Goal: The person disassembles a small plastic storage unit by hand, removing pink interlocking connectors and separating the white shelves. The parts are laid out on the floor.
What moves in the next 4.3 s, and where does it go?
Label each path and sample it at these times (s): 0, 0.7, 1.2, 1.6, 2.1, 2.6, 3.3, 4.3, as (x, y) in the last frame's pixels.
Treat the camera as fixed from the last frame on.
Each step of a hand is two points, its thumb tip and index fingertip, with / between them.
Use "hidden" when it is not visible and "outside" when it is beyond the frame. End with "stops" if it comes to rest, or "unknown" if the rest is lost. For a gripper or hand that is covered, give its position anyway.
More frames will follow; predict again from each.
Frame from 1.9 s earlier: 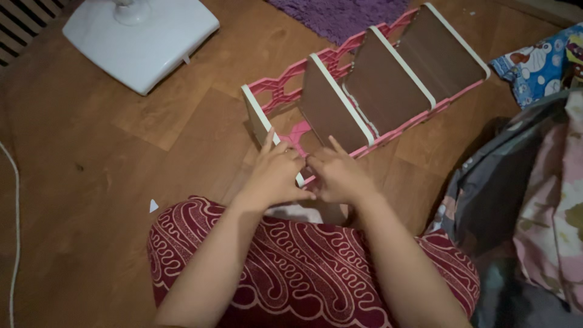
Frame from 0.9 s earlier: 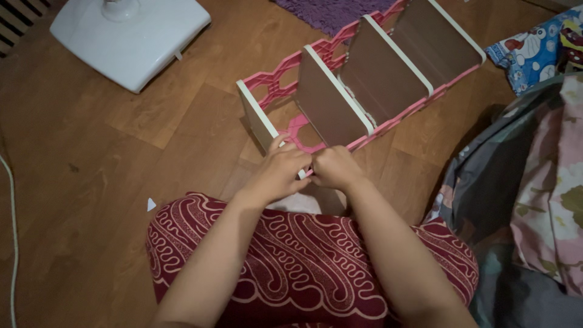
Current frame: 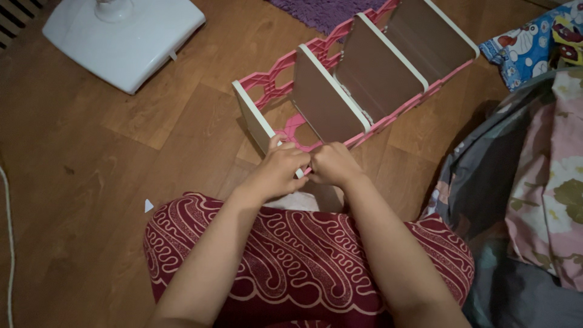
pink and white plastic storage rack: (355, 82) (357, 84) (354, 83) (353, 84) (361, 86) (364, 80) (361, 87) (376, 90)
white shelf panel: (254, 120) (255, 121) (253, 121) (253, 122) (261, 131) (277, 138) (278, 144) (263, 103)
left hand: (306, 181)/(303, 171) (304, 181)/(304, 171) (304, 182)/(304, 173) (304, 183)/(303, 173) (310, 188)/(313, 169) (273, 103)/(240, 83) (271, 98)/(245, 88) (275, 120)/(259, 80)
right hand: (311, 176)/(318, 169) (306, 179)/(310, 171) (308, 181)/(313, 171) (307, 179)/(313, 171) (317, 171)/(316, 161) (307, 194)/(306, 166) (343, 116)/(357, 95) (338, 153)/(343, 149)

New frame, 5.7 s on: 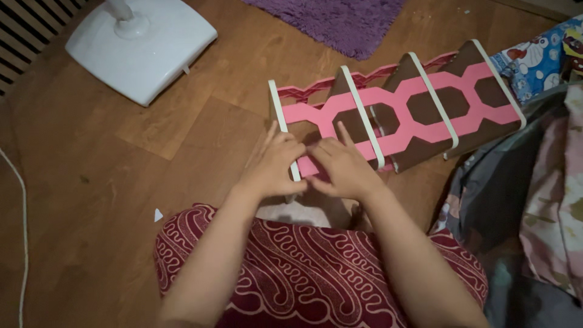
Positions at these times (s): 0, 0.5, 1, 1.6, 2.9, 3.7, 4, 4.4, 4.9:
pink and white plastic storage rack: (396, 114) (397, 114) (396, 113) (395, 124) (395, 116) (389, 114) (392, 118) (387, 116) (387, 122)
white shelf panel: (281, 128) (282, 141) (283, 142) (291, 164) (285, 158) (273, 124) (271, 116) stops
left hand: (305, 184)/(303, 154) (307, 201)/(305, 172) (313, 199)/(308, 155) (300, 144)/(288, 111) (293, 142)/(269, 103) (287, 136)/(273, 98) (283, 134)/(270, 109) (282, 132)/(265, 126) (283, 157)/(269, 152)
right hand: (310, 179)/(310, 149) (312, 193)/(316, 167) (313, 194)/(315, 167) (305, 144)/(300, 111) (316, 148)/(318, 119) (317, 132)/(328, 111) (305, 151)/(315, 129) (301, 161)/(303, 143) (298, 174)/(300, 165)

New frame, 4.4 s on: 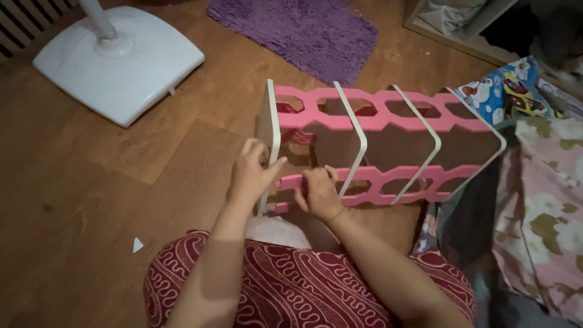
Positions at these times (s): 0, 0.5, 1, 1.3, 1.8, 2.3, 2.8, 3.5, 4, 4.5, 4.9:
pink and white plastic storage rack: (381, 148) (379, 153) (379, 156) (376, 157) (381, 156) (381, 158) (381, 165) (378, 163) (392, 162) (399, 162) (399, 155)
white shelf panel: (269, 141) (270, 143) (268, 147) (267, 149) (269, 153) (271, 158) (277, 183) (275, 185) (255, 174) (254, 187) (268, 191)
pink interlocking connector: (311, 108) (311, 108) (311, 139) (310, 139) (312, 141) (314, 143) (314, 162) (312, 164) (314, 164) (323, 162) (323, 162)
left hand: (282, 161)/(265, 155) (283, 185)/(268, 180) (284, 173)/(265, 148) (283, 176)/(270, 147) (281, 181)/(270, 150) (286, 187)/(273, 150) (290, 162)/(260, 128) (285, 158)/(266, 136) (240, 152)/(225, 138) (233, 177)/(212, 180) (239, 156)/(217, 154)
right hand: (298, 188)/(301, 172) (294, 201)/(296, 192) (295, 181)/(299, 165) (288, 180)/(283, 151) (285, 182)/(288, 158) (283, 185)/(286, 158) (299, 167)/(299, 151) (279, 153)/(277, 134) (275, 156)/(274, 136) (359, 158)/(360, 142) (359, 193)/(357, 156)

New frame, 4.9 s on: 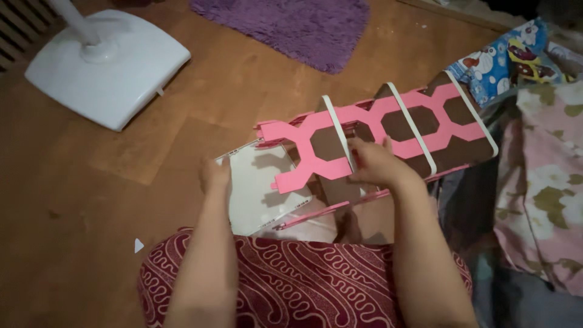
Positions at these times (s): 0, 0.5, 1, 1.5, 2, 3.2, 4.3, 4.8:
pink and white plastic storage rack: (387, 141) (390, 139) (388, 136) (389, 138) (390, 137) (401, 140) stops
white shelf panel: (261, 187) (283, 184) stops
pink interlocking connector: (305, 152) (301, 145) (305, 143) (308, 144) (315, 149) (318, 163) (266, 189) (320, 186)
pink interlocking connector: (273, 133) (273, 133) (273, 133) (273, 133) (273, 133) (273, 133) (273, 133) (283, 140)
left hand: (229, 153)/(209, 153) (344, 179)/(337, 150) (342, 177)/(337, 152) (335, 184)/(339, 157) (342, 187)/(339, 155) (319, 142)/(318, 116) (274, 182)/(271, 167) (269, 143)/(265, 133)
right hand: (348, 183)/(345, 145) (340, 180)/(337, 139) (346, 184)/(338, 140) (345, 186)/(337, 141) (350, 190)/(338, 144) (334, 158)/(335, 114) (334, 156)/(335, 112) (331, 150)/(340, 113)

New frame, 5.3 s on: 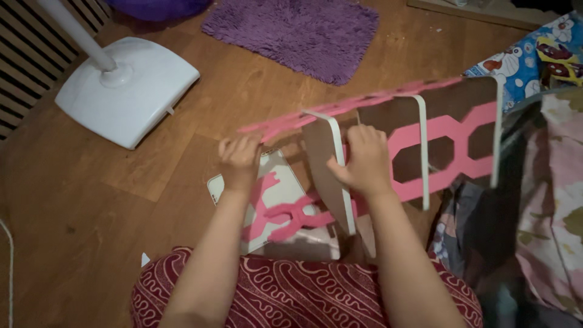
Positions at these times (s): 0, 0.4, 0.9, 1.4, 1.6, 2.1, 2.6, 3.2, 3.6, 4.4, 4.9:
pink and white plastic storage rack: (396, 155) (373, 121) (380, 132) (383, 132) (382, 132) (382, 131) (386, 135) (389, 142) stops
pink interlocking connector: (278, 126) (262, 122) (267, 151) (274, 158) (274, 158) (272, 156) (274, 161) (282, 184) (284, 183) (281, 183) (279, 183)
left hand: (260, 143)/(261, 135) (253, 153)/(252, 141) (293, 181)/(278, 148) (326, 173)/(316, 157) (325, 171)/(314, 156) (322, 177)/(314, 156) (325, 179)/(312, 145) (305, 152)/(292, 133) (305, 150)/(291, 132) (302, 152)/(292, 129) (299, 153)/(291, 129)
right hand: (331, 157)/(348, 144) (317, 179)/(326, 160) (329, 205)/(338, 190) (331, 190)/(331, 142) (326, 187)/(326, 142) (328, 186)/(321, 144) (326, 193)/(325, 152) (311, 163)/(316, 131) (313, 165)/(311, 131) stops

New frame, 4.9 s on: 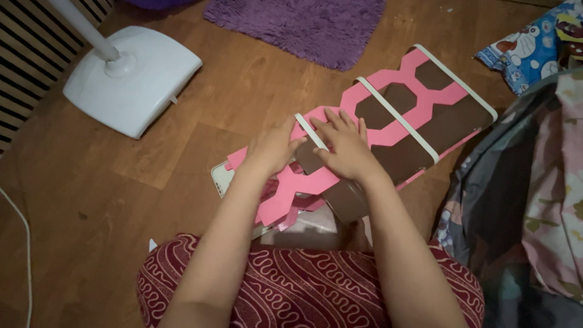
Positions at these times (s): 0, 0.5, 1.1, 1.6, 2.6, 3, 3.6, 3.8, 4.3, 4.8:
pink and white plastic storage rack: (396, 128) (396, 127) (400, 128) (401, 129) (361, 109) (350, 105) (359, 110) (360, 109) (363, 113) (363, 113)
pink interlocking connector: (281, 173) (277, 176) (257, 189) (261, 192) (219, 207) stops
left hand: (303, 143)/(295, 118) (301, 142)/(293, 121) (278, 162)/(265, 147) (270, 181)/(265, 165) (257, 151)/(250, 144) (254, 144)/(246, 143) (288, 171)/(275, 158) (299, 158)/(286, 146) (298, 161)/(297, 153) (297, 164)/(297, 151)
right hand: (316, 154)/(312, 120) (316, 156)/(312, 121) (329, 141)/(339, 112) (342, 135)/(370, 109) (364, 128)/(372, 116) (384, 150)/(385, 141) (426, 137)/(425, 131) (357, 123)/(364, 106) (301, 153)/(298, 138) (299, 153)/(295, 138)

